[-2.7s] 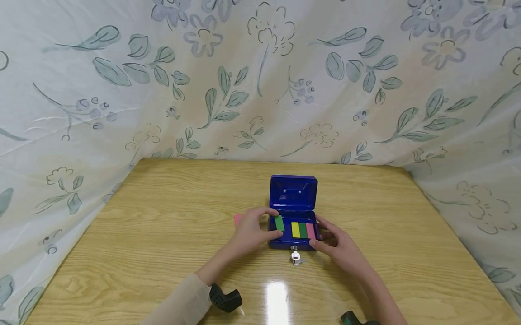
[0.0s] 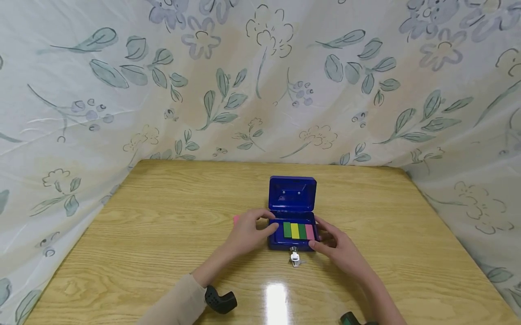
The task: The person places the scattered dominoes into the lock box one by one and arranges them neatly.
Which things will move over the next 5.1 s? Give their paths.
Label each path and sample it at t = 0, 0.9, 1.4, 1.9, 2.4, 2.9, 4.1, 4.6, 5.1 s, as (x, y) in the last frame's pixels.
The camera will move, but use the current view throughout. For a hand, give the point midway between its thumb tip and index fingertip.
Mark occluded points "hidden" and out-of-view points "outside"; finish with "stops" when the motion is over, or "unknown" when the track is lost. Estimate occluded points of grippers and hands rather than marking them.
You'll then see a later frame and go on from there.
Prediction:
pink domino: (236, 219) (236, 219) (236, 219) (238, 222) (239, 223) (238, 223) (239, 219) (241, 219) (250, 219)
left hand: (278, 223) (240, 220) (240, 220) (240, 222) (240, 223) (240, 223) (241, 220) (243, 222) (252, 222)

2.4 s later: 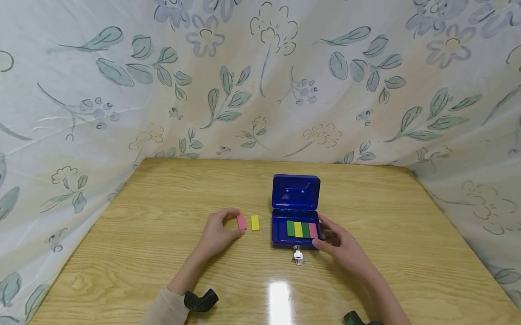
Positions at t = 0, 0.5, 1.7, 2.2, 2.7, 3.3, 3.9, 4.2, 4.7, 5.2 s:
pink domino: (242, 222) (241, 222) (243, 218) (244, 218) (253, 219) (269, 217) (278, 218) (279, 218) (281, 220) (282, 223)
left hand: (243, 222) (243, 222) (245, 219) (246, 221) (255, 221) (271, 219) (281, 220) (282, 220) (282, 223) (285, 226)

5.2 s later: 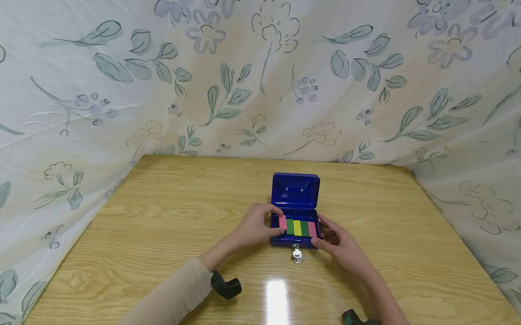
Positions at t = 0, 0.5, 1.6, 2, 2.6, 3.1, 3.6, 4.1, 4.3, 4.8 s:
left hand: (285, 225) (286, 227) (287, 228) (277, 216) (258, 219) (255, 220) (258, 221) (259, 217) (261, 216) (265, 216)

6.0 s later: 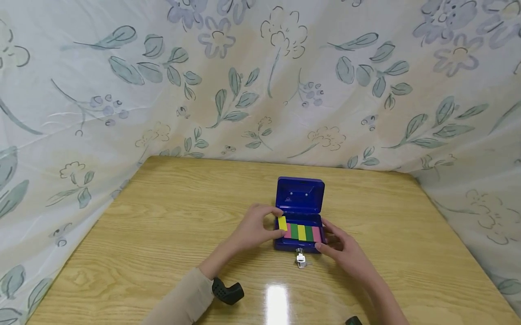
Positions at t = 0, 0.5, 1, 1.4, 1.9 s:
left hand: (286, 225) (288, 225) (289, 228) (288, 228) (275, 225)

